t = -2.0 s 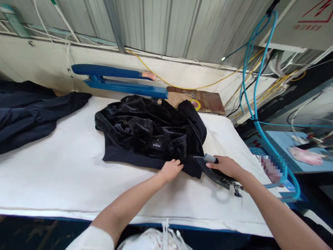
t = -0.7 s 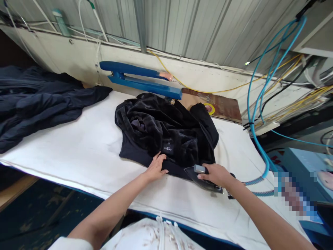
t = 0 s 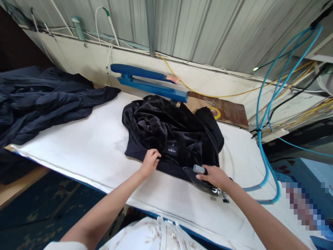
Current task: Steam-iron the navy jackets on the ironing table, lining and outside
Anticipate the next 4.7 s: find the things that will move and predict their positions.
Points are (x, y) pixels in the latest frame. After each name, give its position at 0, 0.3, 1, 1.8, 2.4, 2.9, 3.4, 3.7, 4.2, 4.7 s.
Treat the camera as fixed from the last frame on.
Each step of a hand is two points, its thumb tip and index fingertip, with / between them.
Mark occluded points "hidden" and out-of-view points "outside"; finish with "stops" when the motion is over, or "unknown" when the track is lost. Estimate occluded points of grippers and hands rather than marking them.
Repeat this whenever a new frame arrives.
black steam iron with blue hoses: (205, 181) (192, 176) (172, 167) (156, 164) (144, 155) (139, 155) (181, 177) (198, 185) (206, 189) (198, 186)
left hand: (156, 160)/(161, 157) (157, 160)/(160, 158) (136, 150)/(138, 146) (130, 145)/(136, 133) (130, 141)/(138, 132) (129, 134)/(135, 133) (145, 147)/(149, 140) (157, 153)/(165, 148) (161, 156)/(162, 155) (159, 155)/(158, 154)
right hand: (197, 175)/(202, 172) (183, 169)/(190, 169) (163, 161)/(171, 160) (149, 156)/(159, 157) (138, 147)/(148, 149) (130, 148)/(141, 149) (171, 167)/(180, 167) (188, 174)/(196, 174) (194, 179)/(201, 178) (187, 177)/(194, 176)

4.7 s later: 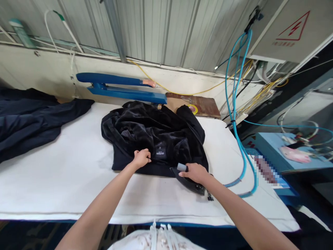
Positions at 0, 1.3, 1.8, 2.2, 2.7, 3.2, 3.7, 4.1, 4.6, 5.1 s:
navy jacket with black plush lining: (155, 138) (143, 143) (147, 123) (168, 121) (170, 126) (161, 116) (161, 134) (161, 137) (144, 142) (150, 144)
black steam iron with blue hoses: (191, 179) (215, 153) stops
left hand: (149, 160)/(149, 160) (107, 126)/(90, 127) (161, 108)/(169, 99) (139, 135)/(142, 125) (140, 134)/(143, 132) (136, 130)/(133, 122) (116, 152)/(119, 151) (115, 131)/(114, 133) (115, 154)/(119, 155) (157, 168)/(161, 168)
right hand: (180, 174)/(186, 171) (160, 125)/(168, 124) unknown

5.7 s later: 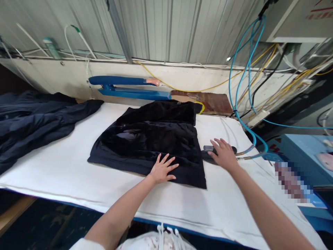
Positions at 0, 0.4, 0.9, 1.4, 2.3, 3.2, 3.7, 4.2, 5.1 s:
navy jacket with black plush lining: (153, 144) (153, 144) (153, 144) (153, 144) (140, 138) (123, 134) (121, 134) (123, 134) (116, 135)
black steam iron with blue hoses: (219, 155) (224, 162) (199, 177) (190, 175) (150, 167) (113, 159) (110, 158) (103, 153) (99, 144)
left hand: (175, 179)/(179, 165) (175, 178)/(178, 165) (152, 170)/(151, 161) (131, 164)/(132, 157) (117, 156)/(124, 152) (89, 139)/(95, 137) (97, 141)/(103, 138) (95, 133)/(93, 127) (90, 149)/(87, 153)
right hand: (208, 154)/(209, 144) (214, 153)/(219, 153) (190, 173)/(196, 169) (181, 170)/(186, 165) (142, 163)/(150, 157) (104, 156)/(116, 152) (101, 154)/(114, 150) (94, 147)/(107, 145) (90, 136)/(103, 135)

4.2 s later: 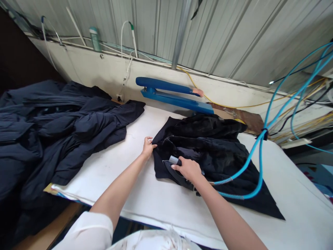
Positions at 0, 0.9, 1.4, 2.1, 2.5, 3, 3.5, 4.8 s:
navy jacket with black plush lining: (211, 157) (209, 159) (209, 158) (208, 157) (208, 156) (207, 155) (207, 157) (204, 155)
black steam iron with blue hoses: (182, 173) (169, 159) (164, 166) (181, 171) (171, 167) (175, 167) (171, 170) (222, 188)
left hand: (157, 144)/(153, 137) (153, 162)/(152, 167) (136, 155)/(137, 156) (151, 155)/(150, 161) (151, 160)/(151, 162) (152, 160)/(152, 165) (150, 162)/(150, 166) (152, 162)/(150, 159)
right hand: (173, 165)/(179, 162) (162, 149)/(169, 148) (157, 160)/(164, 155) (172, 159)/(179, 158) (164, 157)/(171, 156) (167, 155)/(175, 155) (164, 157)/(172, 156) (211, 177)/(213, 171)

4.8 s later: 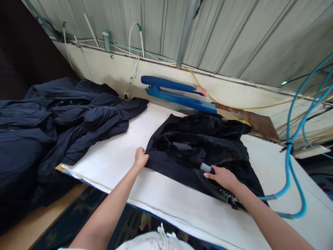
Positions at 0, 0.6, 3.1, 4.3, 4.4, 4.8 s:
navy jacket with black plush lining: (200, 151) (200, 158) (200, 143) (210, 153) (209, 153) (212, 155)
black steam iron with blue hoses: (215, 183) (270, 208) (285, 185) stops
left hand: (149, 154)/(148, 152) (172, 168)/(169, 157) (195, 170)/(195, 158) (202, 184)/(213, 185) (202, 185)/(213, 186) (223, 197)/(229, 189)
right hand: (205, 173)/(209, 168) (268, 201)/(263, 192) (233, 161)/(234, 157) (239, 200)/(234, 198) (239, 200)/(235, 199) (276, 180)/(278, 171)

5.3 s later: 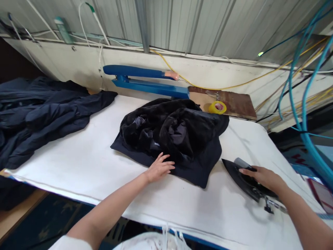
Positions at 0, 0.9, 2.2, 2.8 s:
navy jacket with black plush lining: (171, 139) (168, 134) (167, 134) (164, 132)
black steam iron with blue hoses: (249, 181) (177, 178) (145, 162) (128, 149)
left hand: (169, 170)/(175, 168) (119, 141)/(120, 139) (122, 140)/(128, 128) (112, 123)/(119, 120)
right hand: (244, 169)/(253, 174) (169, 172)/(181, 171) (136, 155)/(150, 156) (118, 140)/(133, 142)

